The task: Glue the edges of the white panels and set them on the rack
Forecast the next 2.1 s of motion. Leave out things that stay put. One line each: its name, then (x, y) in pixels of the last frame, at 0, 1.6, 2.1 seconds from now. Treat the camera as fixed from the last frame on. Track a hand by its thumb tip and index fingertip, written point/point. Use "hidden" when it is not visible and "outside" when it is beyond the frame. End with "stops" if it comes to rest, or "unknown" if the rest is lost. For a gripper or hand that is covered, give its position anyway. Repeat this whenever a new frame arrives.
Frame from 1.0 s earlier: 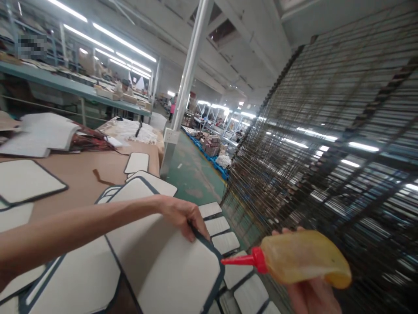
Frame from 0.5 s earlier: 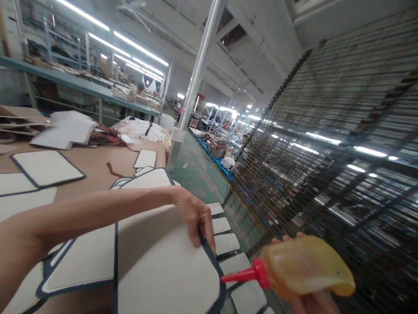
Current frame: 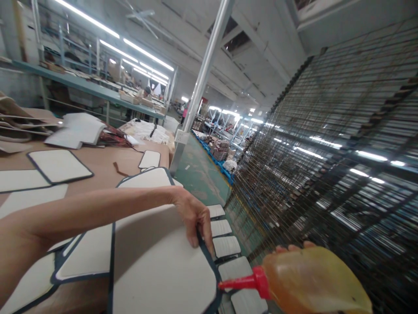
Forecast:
yellow glue bottle with red nozzle: (310, 281) (291, 275) (290, 280)
white panel with dark border: (162, 262) (152, 251) (155, 249)
left hand: (193, 257)/(213, 266) (187, 226)/(203, 230) (190, 217)/(205, 219)
right hand: (315, 266)/(302, 249) (269, 269)/(261, 254) (262, 276)/(259, 262)

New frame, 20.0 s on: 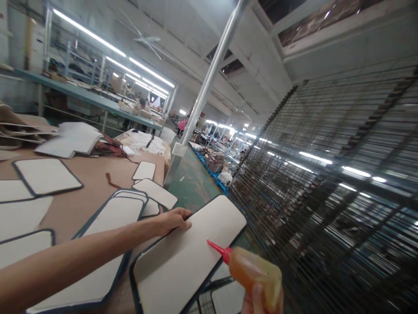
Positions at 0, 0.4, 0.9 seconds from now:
yellow glue bottle with red nozzle: hidden (279, 294) outside
white panel with dark border: (188, 255) (199, 278) (201, 308)
left hand: (194, 230)/(199, 227) (206, 250)/(215, 241) (220, 270)/(224, 257)

